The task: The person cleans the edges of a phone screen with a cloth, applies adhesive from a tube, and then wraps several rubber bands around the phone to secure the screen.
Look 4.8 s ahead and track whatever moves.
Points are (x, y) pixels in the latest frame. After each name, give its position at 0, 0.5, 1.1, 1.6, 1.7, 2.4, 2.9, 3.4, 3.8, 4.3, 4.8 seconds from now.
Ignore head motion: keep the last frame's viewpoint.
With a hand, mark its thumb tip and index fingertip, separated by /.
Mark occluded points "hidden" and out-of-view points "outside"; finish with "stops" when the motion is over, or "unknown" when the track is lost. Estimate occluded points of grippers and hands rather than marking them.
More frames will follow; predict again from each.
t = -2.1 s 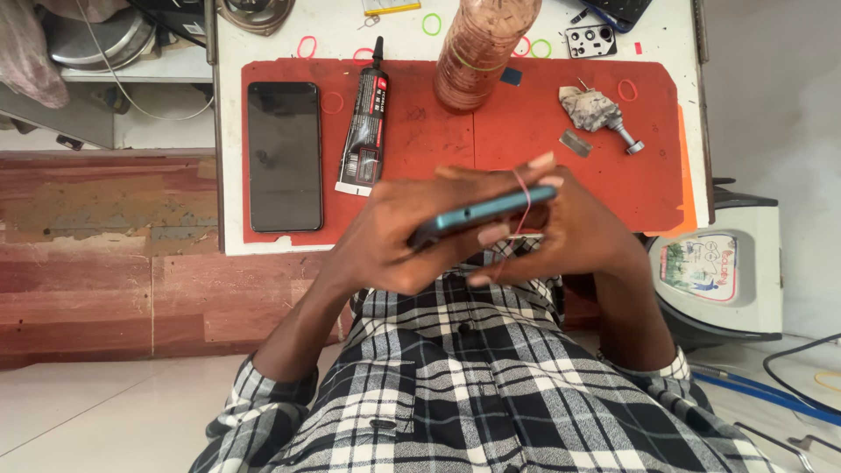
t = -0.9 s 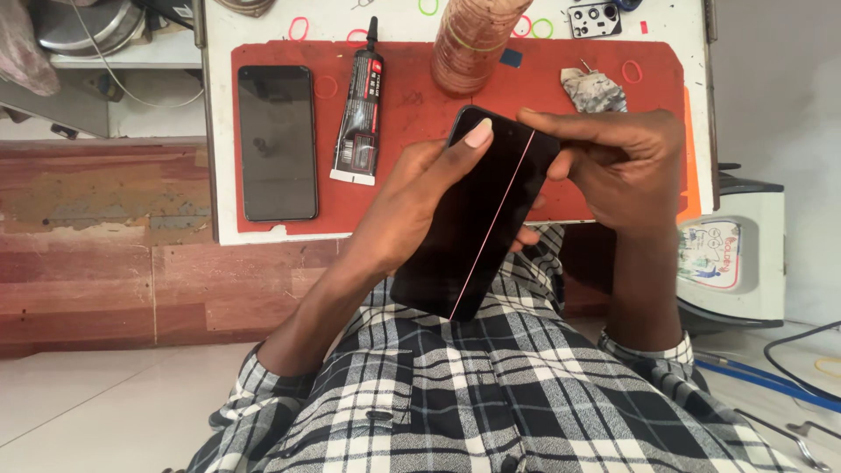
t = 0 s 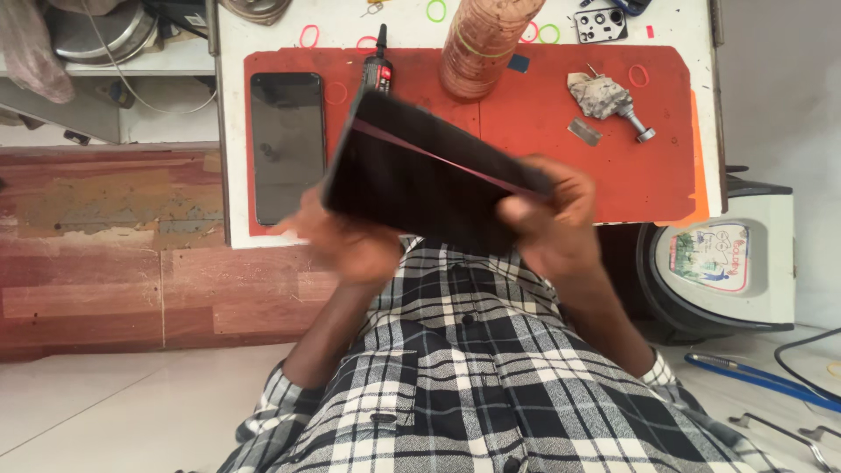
teal smartphone with black screen: (434, 173) (495, 234) (448, 177) (440, 177) (433, 175) (371, 127) (401, 153) (476, 207) (494, 241) (501, 277) (430, 169)
pink rubber band: (447, 158) (477, 225) (428, 173) (423, 172) (416, 164) (351, 134) (383, 147) (457, 209) (479, 240) (471, 286) (402, 173)
pink rubber band: (639, 75) (639, 75) (639, 75) (618, 59) (617, 54) (458, 180) hidden (549, 206) (533, 224) (536, 230) (441, 168)
left hand: (367, 145)/(394, 149) (510, 256)/(520, 176) (473, 190)/(482, 145) (465, 186)/(479, 170) (465, 183)/(477, 162) (430, 156)/(424, 164) (430, 158)/(400, 107) (493, 243)/(503, 210) (487, 258)/(525, 209) (499, 300)/(524, 239) (441, 161)/(457, 176)
right hand: (505, 208)/(500, 172) (529, 165)/(516, 177) (645, 76)/(631, 76) (618, 55)/(618, 59) (627, 56)/(622, 46) (517, 193)/(493, 199) (567, 181)/(587, 84) (544, 238)/(575, 106) (505, 275)/(490, 171) (509, 260)/(493, 209) (511, 232)/(473, 218)

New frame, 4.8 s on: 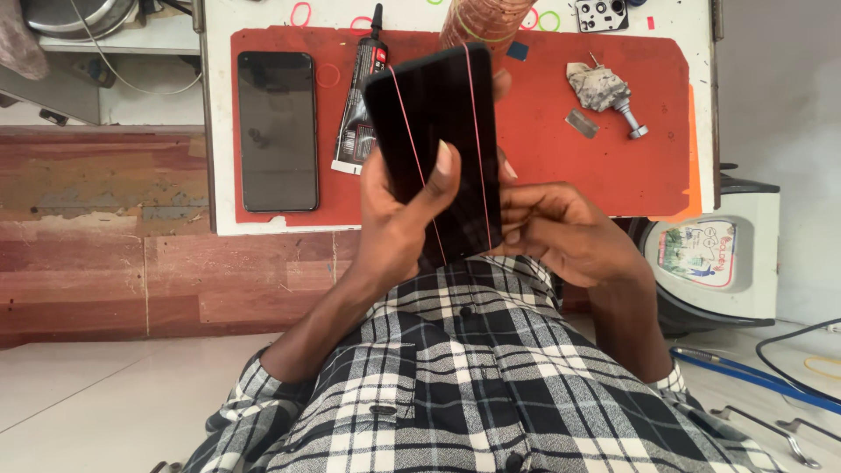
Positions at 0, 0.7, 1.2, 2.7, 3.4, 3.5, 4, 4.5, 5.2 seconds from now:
teal smartphone with black screen: (440, 155) (436, 153) (437, 160) (354, 132) (310, 110) (317, 117) (377, 143) (391, 127) (513, 225)
clear bottle with brownish residue: (484, 22) (484, 22) (484, 22) (443, 27) (434, 30) stops
pink rubber band: (415, 158) (413, 156) (412, 161) (333, 140) (282, 120) (292, 127) (365, 128) (381, 112) (432, 173)
pink rubber band: (480, 148) (469, 148) (466, 154) (379, 124) (325, 97) (340, 111) (410, 130) (422, 106) (471, 193)
pink rubber band: (528, 18) (528, 18) (528, 18) (528, 18) (534, 22) (536, 23) (501, 166) (468, 217) (583, 250)
left hand: (457, 146)/(470, 163) (413, 145)/(445, 155) (419, 140)/(456, 125) (354, 127)/(330, 65) (322, 124)/(234, 42) (339, 125)/(197, 39) (450, 204)/(437, 165) (419, 192)/(404, 195) (473, 257)/(525, 196)
right hand: (517, 224)/(479, 208) (506, 228)/(472, 199) (502, 254)/(466, 210) (470, 70)/(449, 13) (535, 15)/(543, 11) (536, 14)/(544, 13) (518, 161)/(525, 153) (538, 237)/(526, 241) (564, 306)/(536, 176)

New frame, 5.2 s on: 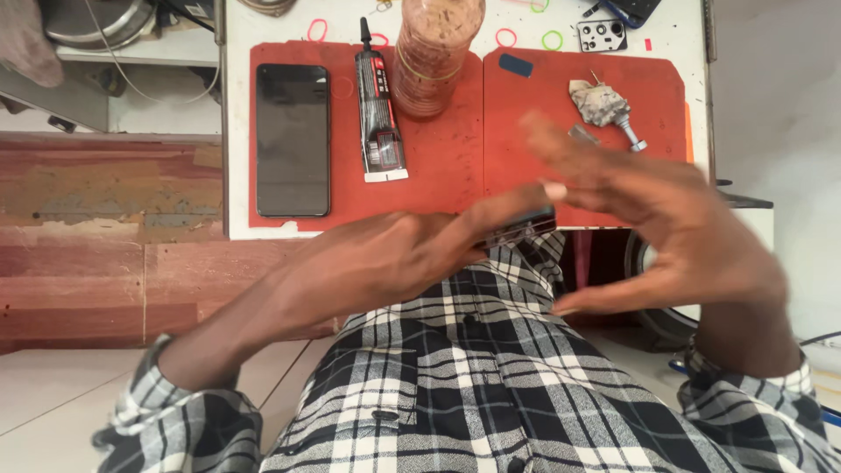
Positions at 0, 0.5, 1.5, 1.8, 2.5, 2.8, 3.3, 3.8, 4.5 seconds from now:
teal smartphone with black screen: (513, 229) (497, 242) (466, 197) (460, 195) (446, 182) (421, 157) (353, 154) (465, 217) (487, 234)
pink rubber band: (433, 177) (471, 222) (446, 193) (442, 190) (433, 148) (409, 136) (338, 134) (381, 165) (450, 214)
pink rubber band: (472, 196) (510, 263) (487, 203) (474, 205) (471, 152) (448, 140) (386, 140) (429, 181) (501, 250)
pink rubber band: (581, 250) (555, 238) hidden hidden hidden hidden hidden hidden hidden
green rubber band: (552, 39) (552, 39) (554, 30) (563, 25) (482, 186) (487, 217) (579, 192) (545, 208) (551, 221)
left hand: (473, 260)/(524, 200) (496, 255)/(501, 158) (484, 198)/(457, 112) (488, 194)/(483, 125) (486, 192)/(480, 193) (457, 195)/(443, 206) (389, 184)/(372, 198) (447, 248)/(467, 177) (472, 233)/(463, 132)
right hand: (563, 306)/(534, 179) (625, 319)/(592, 341) (551, 15)/(559, 17) (575, 21)/(583, 20) (493, 192)/(504, 179) (536, 226)/(523, 259) (765, 213)/(774, 211) (534, 283)/(505, 165) (696, 321)/(636, 332)

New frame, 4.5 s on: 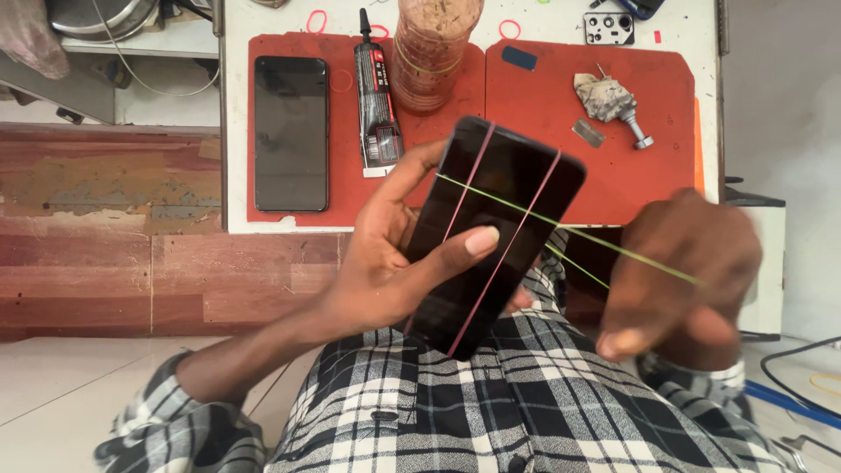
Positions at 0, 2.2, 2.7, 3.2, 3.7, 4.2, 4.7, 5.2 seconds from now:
teal smartphone with black screen: (493, 236) (466, 213) (452, 190) (379, 160) (318, 145) (463, 262) (504, 266) (507, 237)
pink rubber band: (456, 217) (441, 203) (434, 174) (360, 150) (294, 129) (452, 252) (502, 262) (492, 231)
pink rubber band: (506, 254) (483, 220) (477, 178) (412, 148) (353, 128) (476, 268) (511, 281) (524, 256)
green rubber band: (559, 226) (478, 161) (459, 151) (376, 129) (311, 101) (483, 242) (530, 261) (532, 219)
green rubber band: hidden hidden (483, 220) (480, 215) (577, 221) (587, 202) (508, 259) (506, 258)
left hand: (478, 235)/(469, 135) (478, 206)/(449, 106) (495, 243)/(485, 212) (427, 188)/(420, 199) (372, 174)/(368, 186) (474, 279)/(483, 199) (484, 298)/(521, 208) (486, 276)/(467, 215)

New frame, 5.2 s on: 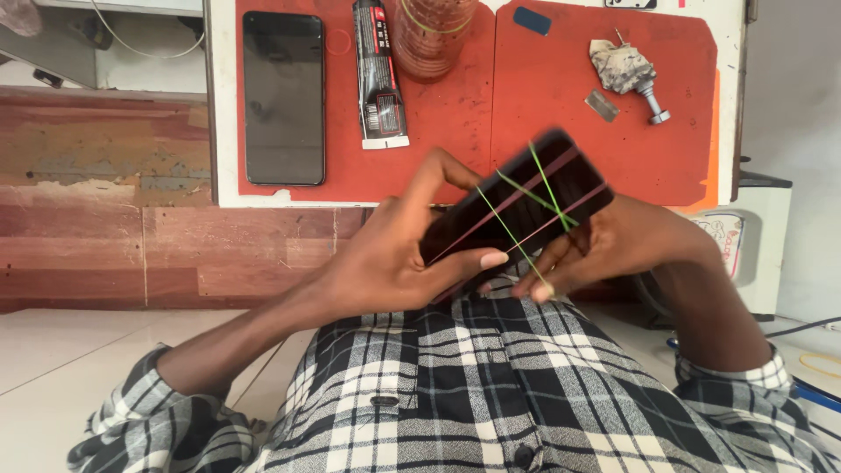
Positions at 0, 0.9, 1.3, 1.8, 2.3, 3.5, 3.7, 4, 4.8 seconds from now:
teal smartphone with black screen: (515, 214) (594, 226) (533, 221) (482, 203) (497, 193) (409, 79) (363, 63) (356, 51) (471, 97)
pink rubber band: (499, 208) (581, 232) (528, 210) (468, 184) (477, 178) (385, 72) (346, 56) (333, 49) (456, 95)
pink rubber band: (532, 234) hidden hidden (495, 225) (515, 205) (446, 63) (402, 47) (402, 42) (433, 131)
green rubber band: (544, 194) (628, 229) (555, 219) (515, 169) (522, 144) (407, 45) (361, 38) (348, 13) (395, 72)
green rubber band: (513, 236) (698, 253) (516, 224) (480, 197) (501, 179) (411, 101) (367, 88) (367, 69) (456, 100)
pink rubber band: outside outside outside outside outside (479, 154) (481, 156) (552, 189) (616, 140)
left hand: (492, 255)/(473, 190) (505, 254)/(527, 214) (460, 250)/(487, 213) (473, 242)/(451, 159) (503, 223)/(476, 115) (466, 158)/(459, 138) (423, 128)/(406, 109) (418, 131)/(412, 119) (456, 167)/(301, 125)
right hand: (546, 286)/(514, 242) (577, 278)/(673, 106) (535, 254)/(522, 209) (625, 66)/(641, 39) outside (525, 159)/(502, 171) (594, 205)/(544, 176) (605, 204)/(623, 77) (529, 164)/(557, 115)

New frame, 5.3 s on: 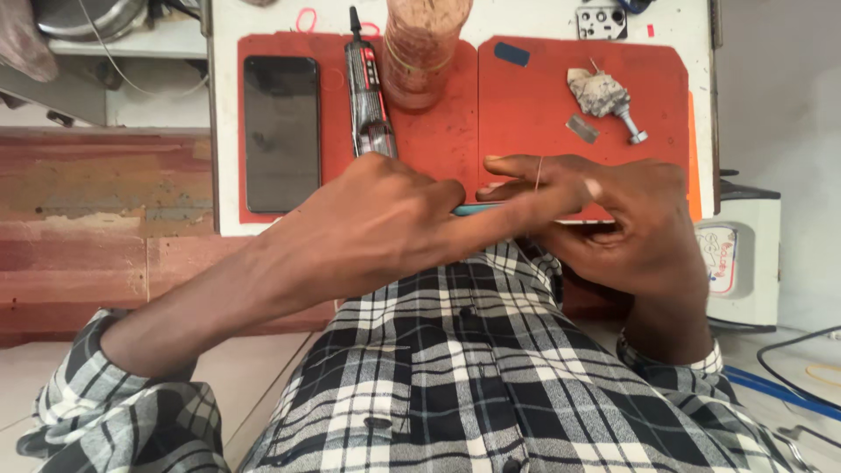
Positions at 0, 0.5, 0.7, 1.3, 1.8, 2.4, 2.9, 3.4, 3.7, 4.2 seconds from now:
teal smartphone with black screen: (480, 210) (498, 200) (526, 180) (571, 180) (533, 190) (528, 207) (470, 185) (472, 193) stops
pink rubber band: (455, 143) (471, 168) (492, 141) hidden hidden hidden (453, 162) (451, 168) stops
pink rubber band: (463, 182) (508, 213) (534, 183) hidden hidden hidden (481, 204) stops
green rubber band: (410, 194) (438, 281) (470, 274) hidden hidden hidden (423, 256) (434, 263) stops
green rubber band: (454, 187) (470, 248) (501, 238) hidden hidden hidden (450, 232) (458, 236) stops
pink rubber band: (539, 173) (565, 156) (667, 128) (591, 174) (555, 179) (535, 193) (511, 136) (511, 137) (510, 145) (511, 138)
left hand: (448, 210)/(571, 187) (490, 183)/(494, 115) (513, 161)/(509, 92) (499, 210)/(555, 154) (483, 216)/(521, 161) (470, 216)/(524, 174) (475, 178)/(463, 104) (481, 177)/(454, 100) (484, 187)/(455, 109) (482, 184)/(460, 94)
right hand: (517, 222)/(504, 162) (726, 286)/(678, 285) outside (547, 198)/(545, 113) (529, 242)/(511, 144) (545, 254)/(510, 203) (624, 145)/(602, 121) (546, 150)/(553, 119) (554, 156)/(560, 138) (579, 138)/(565, 135)

